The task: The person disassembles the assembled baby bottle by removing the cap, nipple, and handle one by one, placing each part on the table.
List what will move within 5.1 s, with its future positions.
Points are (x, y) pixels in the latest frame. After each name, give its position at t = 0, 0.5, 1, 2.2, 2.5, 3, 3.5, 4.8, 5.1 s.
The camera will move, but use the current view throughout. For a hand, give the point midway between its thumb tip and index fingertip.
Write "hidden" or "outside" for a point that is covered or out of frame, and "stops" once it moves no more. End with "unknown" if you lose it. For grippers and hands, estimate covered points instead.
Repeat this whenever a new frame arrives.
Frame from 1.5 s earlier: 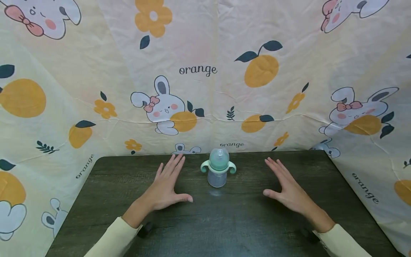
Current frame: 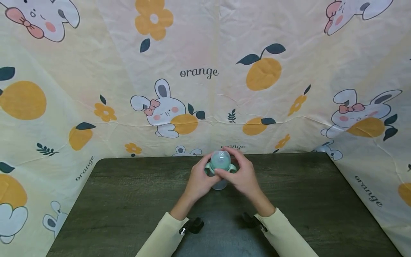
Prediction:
baby bottle with green collar and handles: (220, 175) (220, 176) (221, 180) (220, 185) (220, 186) (223, 189) (222, 187) (220, 183) (220, 184)
clear plastic bottle cap: (221, 160) (221, 162) (222, 166) (222, 172) (222, 172) (224, 175) (223, 174) (221, 169) (222, 170)
left hand: (221, 164) (221, 164) (222, 170) (222, 175) (222, 176) (224, 179) (224, 177) (222, 174) (223, 174)
right hand: (219, 159) (217, 159) (217, 165) (216, 171) (217, 171) (218, 175) (217, 174) (216, 169) (216, 170)

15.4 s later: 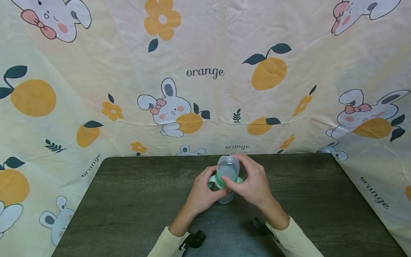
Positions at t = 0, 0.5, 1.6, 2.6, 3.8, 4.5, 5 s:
clear plastic bottle cap: (228, 167) (229, 167) (230, 166) (233, 161) (240, 160) (246, 162) (250, 162)
right hand: (225, 168) (226, 168) (228, 165) (232, 161) (239, 160) (245, 161) (249, 163)

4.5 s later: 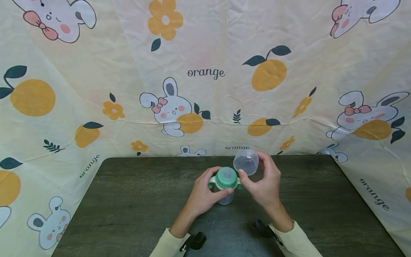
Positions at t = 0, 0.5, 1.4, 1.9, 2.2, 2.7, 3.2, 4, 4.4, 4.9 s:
clear plastic bottle cap: (246, 162) (249, 163) (253, 165) (256, 162) (259, 164) (263, 166) (269, 169) (277, 173) (278, 175) (279, 177)
right hand: (245, 162) (249, 163) (253, 165) (257, 163) (259, 163) (265, 167) (270, 169) (278, 174) (281, 175) (280, 176)

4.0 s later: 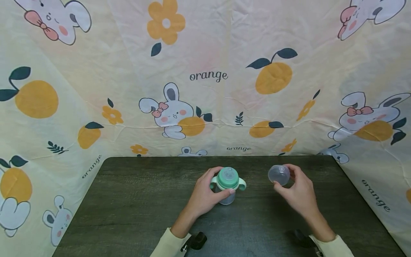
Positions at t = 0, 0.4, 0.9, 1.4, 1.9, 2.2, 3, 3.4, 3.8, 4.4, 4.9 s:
right hand: (280, 175) (283, 176) (282, 177) (281, 178) (282, 180) (282, 180) (283, 181) (283, 181) (283, 181) (284, 171) (271, 168)

